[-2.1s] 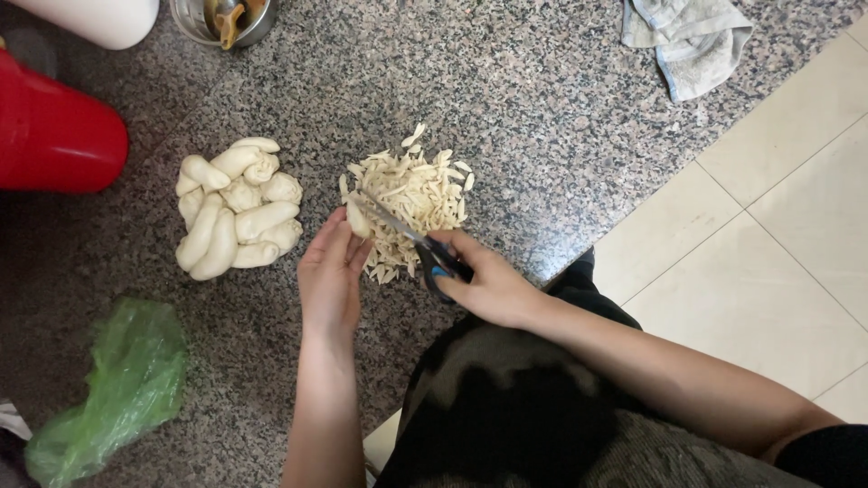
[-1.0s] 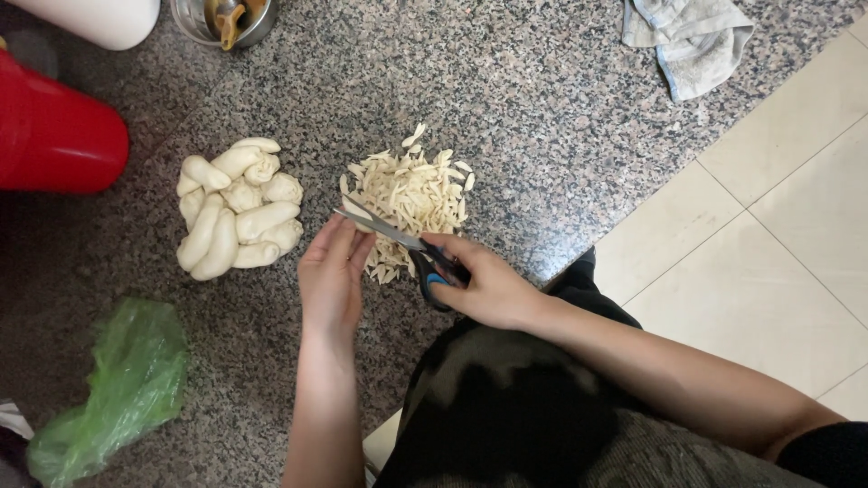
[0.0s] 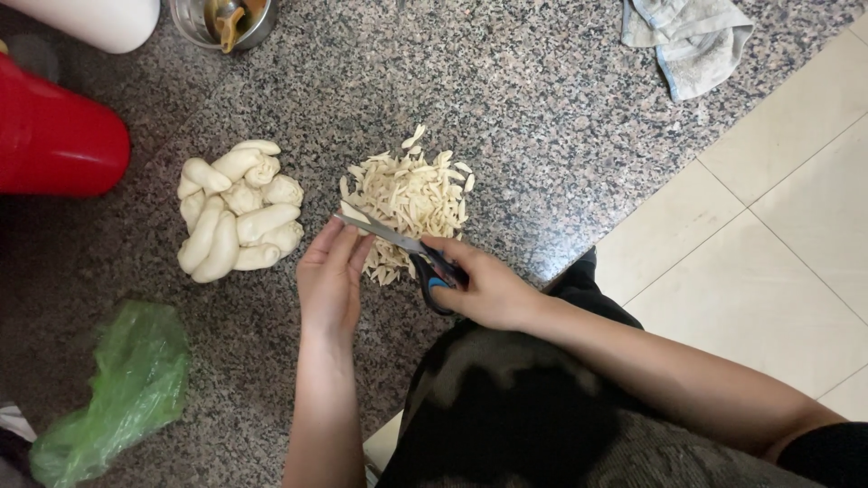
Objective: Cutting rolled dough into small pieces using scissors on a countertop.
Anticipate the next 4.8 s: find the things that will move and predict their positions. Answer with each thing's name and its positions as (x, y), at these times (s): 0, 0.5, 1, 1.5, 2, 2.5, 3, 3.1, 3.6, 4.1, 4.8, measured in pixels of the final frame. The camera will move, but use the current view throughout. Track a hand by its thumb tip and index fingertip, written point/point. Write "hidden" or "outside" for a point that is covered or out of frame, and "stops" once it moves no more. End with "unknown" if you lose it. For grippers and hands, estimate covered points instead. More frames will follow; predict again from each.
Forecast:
left hand: (352, 230)/(345, 213) (351, 227)/(343, 207) (355, 226)/(345, 206) (358, 222)/(347, 201) (356, 225)/(337, 207) (357, 227)/(320, 205) (351, 225)/(318, 205) (353, 227)/(318, 206) (354, 226)/(319, 206) (354, 229)/(318, 205) (351, 230)/(312, 206)

